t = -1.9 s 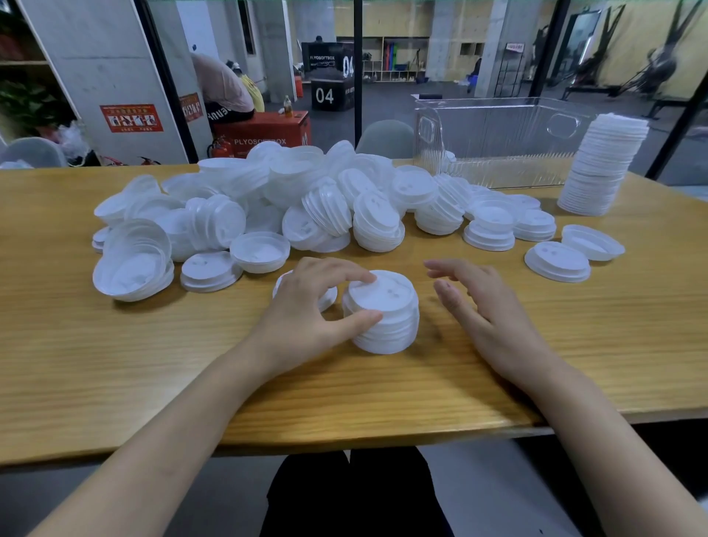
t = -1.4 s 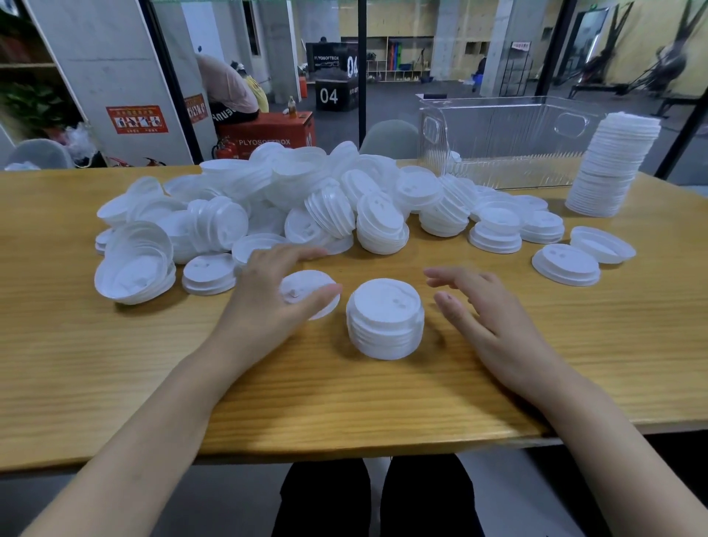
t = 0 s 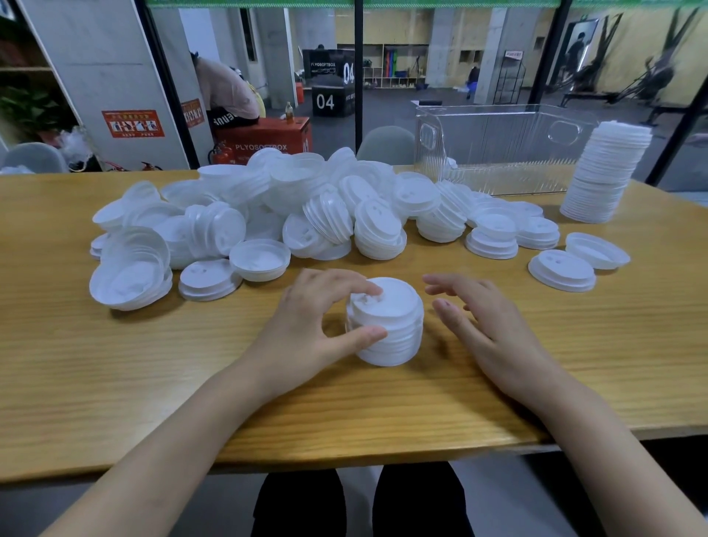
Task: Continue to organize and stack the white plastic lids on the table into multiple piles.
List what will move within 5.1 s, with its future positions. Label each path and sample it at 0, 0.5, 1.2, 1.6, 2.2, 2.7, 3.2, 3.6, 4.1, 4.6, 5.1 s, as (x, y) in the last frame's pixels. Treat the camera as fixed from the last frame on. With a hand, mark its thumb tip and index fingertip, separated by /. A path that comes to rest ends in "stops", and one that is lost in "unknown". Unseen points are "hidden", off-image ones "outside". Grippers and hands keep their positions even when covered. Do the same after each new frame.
white plastic lid: hidden hidden (289, 255) (311, 286) (309, 283) (311, 288) (311, 287) (312, 283) (376, 282) (387, 302) (390, 303)
white plastic lid: (260, 259) (260, 259) (291, 260) (311, 294) stops
left hand: (385, 329)/(383, 291) (369, 313)/(365, 266) (290, 255)/(296, 231) (299, 278)/(297, 264) (312, 300)/(306, 275) (316, 304)/(309, 280) (321, 312)/(307, 282) (323, 306)/(308, 277) (380, 315)/(370, 274) (392, 343)/(385, 298) (321, 329)/(306, 278)

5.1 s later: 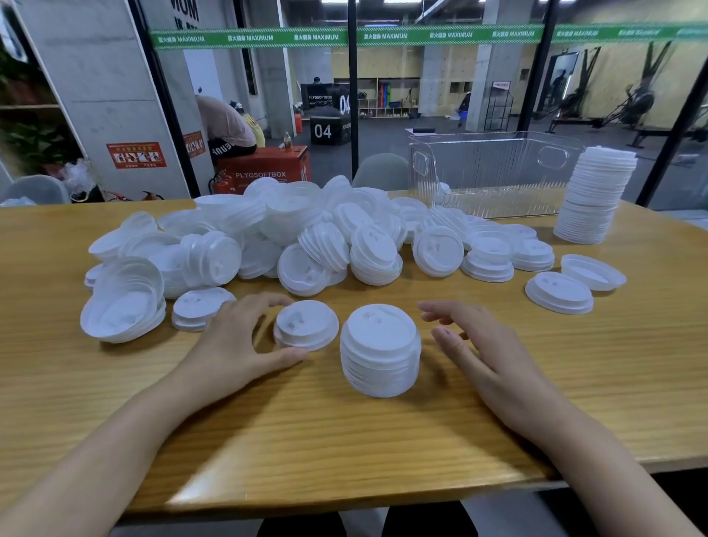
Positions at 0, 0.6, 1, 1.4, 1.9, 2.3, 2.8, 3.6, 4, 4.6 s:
stack of white plastic lids: (381, 353) (381, 353) (381, 353) (381, 353) (370, 335) (355, 319) stops
white plastic lid: (306, 324) (355, 299) (381, 321) (382, 327) (370, 311) (353, 296) (355, 297) (352, 294) (352, 294) hidden
white plastic lid: (375, 247) (375, 247) (375, 247) (375, 247) (375, 247) (375, 247) (375, 247) (376, 245) (368, 233) (351, 291)
left hand: (314, 360)/(300, 306) (351, 331)/(347, 292) (379, 356)/(376, 314) (380, 364)/(380, 306) (356, 330)/(359, 293) (351, 320)/(344, 280) (354, 324)/(341, 279) (299, 276)/(311, 259) (292, 278)/(304, 261) (298, 287)/(311, 266)
right hand: (439, 329)/(414, 307) (441, 328)/(415, 308) (440, 328)/(415, 307) (429, 340)/(410, 310) (382, 373)/(382, 290) (370, 345)/(366, 273) (377, 313)/(370, 278) (369, 254)/(375, 225) (367, 242)/(363, 220) (356, 315)/(341, 282)

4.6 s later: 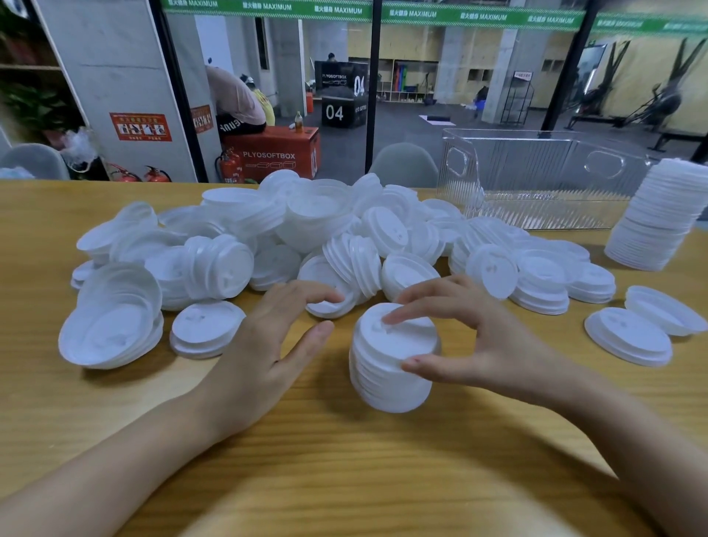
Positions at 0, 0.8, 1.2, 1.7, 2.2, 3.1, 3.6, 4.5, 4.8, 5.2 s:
white plastic lid: hidden hidden (421, 281) (451, 295) (451, 317) (420, 301) (400, 328) stops
white plastic lid: hidden hidden hidden hidden hidden (456, 312) (456, 312) (439, 309) (440, 309) (445, 306)
white plastic lid: (410, 278) (411, 280) (434, 266) (409, 284) stops
left hand: (329, 324)/(346, 297) (354, 359)/(374, 326) (355, 362)/(375, 327) (355, 362)/(377, 327) (358, 362)/(378, 328) (357, 363)/(370, 309) (353, 357)/(361, 301) (358, 364)/(377, 320) stops
right hand: (405, 371)/(384, 320) (420, 311)/(418, 283) (446, 278)/(444, 276) (486, 284)/(481, 275) (451, 318)/(452, 277) (445, 326)/(426, 293) (418, 364)/(400, 324) (450, 330)/(450, 295) (450, 332)/(445, 303) (447, 330)/(448, 300)

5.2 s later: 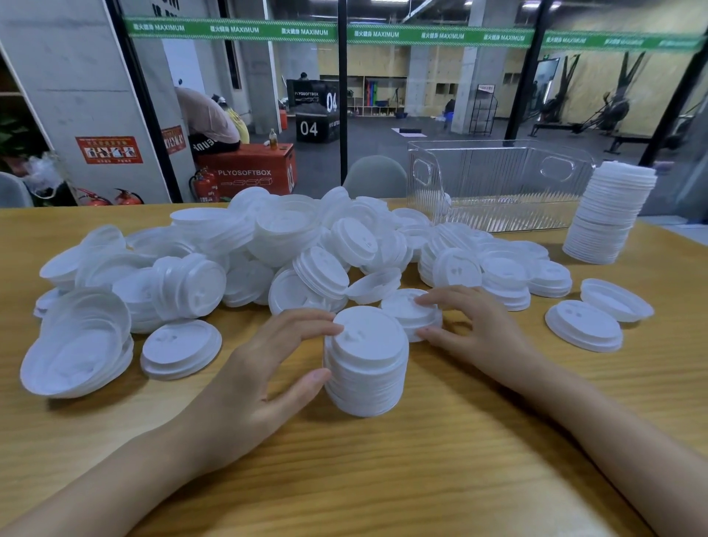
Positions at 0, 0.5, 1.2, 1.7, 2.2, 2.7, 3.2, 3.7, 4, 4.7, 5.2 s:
white plastic lid: (412, 309) (428, 302) (367, 325) (365, 330) (366, 330) (366, 330) hidden hidden hidden hidden hidden
white plastic lid: hidden (427, 327) (427, 327) (427, 327) (426, 319) (406, 300) (368, 321) (365, 328) (365, 328) (365, 328) hidden
white plastic lid: hidden hidden (422, 339) (422, 339) (422, 339) (422, 339) (422, 339) (422, 339) (424, 328) (387, 307) (369, 321)
left hand: (327, 370)/(344, 330) (329, 370)/(343, 329) (327, 365)/(331, 306) (328, 368)/(340, 325) (328, 369)/(340, 325) (327, 365)/(331, 302) (327, 366)/(332, 305) (328, 367)/(344, 320) (331, 370)/(342, 313) (328, 368)/(335, 302) (330, 368)/(335, 302)
right hand: (416, 332)/(415, 303) (435, 313)/(435, 296) (394, 363)/(380, 320) (401, 358)/(390, 308) (426, 340)/(424, 305) (426, 324)/(412, 293) (381, 355)/(369, 316) (418, 324)/(399, 292) (422, 348)/(417, 300) (413, 339)/(395, 299) (389, 354)/(371, 310)

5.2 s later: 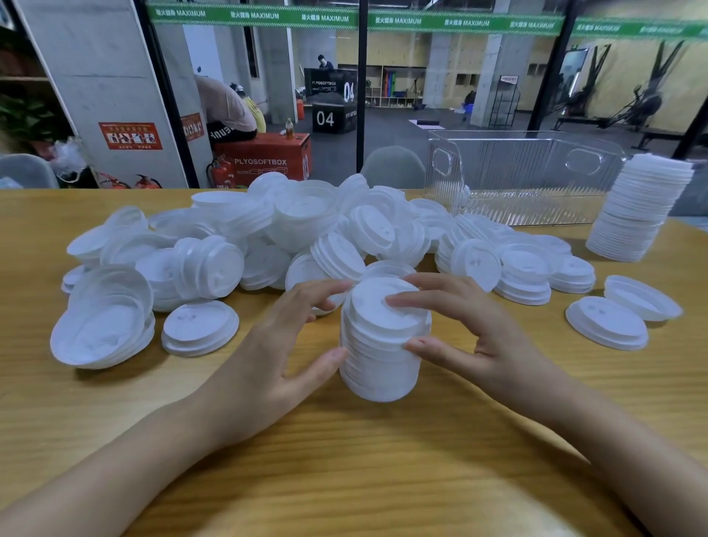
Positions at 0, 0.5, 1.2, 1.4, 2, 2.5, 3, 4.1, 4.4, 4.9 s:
white plastic lid: (342, 255) (342, 255) (342, 255) (340, 260) (295, 262) (296, 257) (395, 303) (389, 307) (389, 307) hidden
white plastic lid: hidden hidden hidden hidden (293, 280) (307, 383) (307, 383) (296, 366) (308, 288) (393, 299)
left hand: (347, 351)/(353, 286) (336, 338)/(340, 278) (339, 281)/(344, 250) (346, 284)/(335, 266) (297, 268)/(294, 254) (304, 261)/(294, 253) (389, 322)/(391, 302) (316, 400)/(308, 339) (319, 314)/(308, 270) (414, 341)/(401, 287)
right hand: (407, 339)/(389, 296) (405, 351)/(387, 298) (446, 310)/(426, 273) (445, 313)/(426, 275) (446, 314)/(423, 277) (452, 310)/(426, 273) (478, 291)/(434, 269) (460, 306)/(417, 294) (466, 302)/(425, 284) (472, 298)/(430, 284)

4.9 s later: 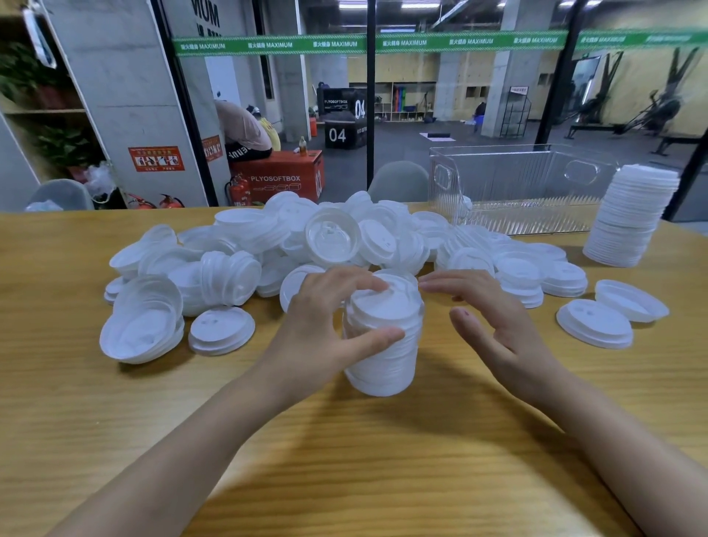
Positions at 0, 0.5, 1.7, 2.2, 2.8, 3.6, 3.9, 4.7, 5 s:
white plastic lid: hidden hidden (326, 261) (387, 296) (384, 296) (383, 301) (383, 301) (383, 301) hidden
short stack of white plastic lids: (333, 236) (333, 236) (333, 275) (308, 349) stops
white plastic lid: hidden hidden hidden hidden hidden (304, 331) (305, 330) (366, 276) (387, 291)
left hand: (401, 333)/(393, 289) (357, 292)/(351, 259) (328, 281)/(326, 250) (384, 324)/(381, 288) (379, 321)/(378, 287) (314, 362)/(310, 303) (308, 369)/(309, 314) (368, 310)/(359, 260) (392, 327)/(380, 272)
right hand: (452, 297)/(419, 287) (447, 307)/(425, 278) (441, 308)/(420, 282) stops

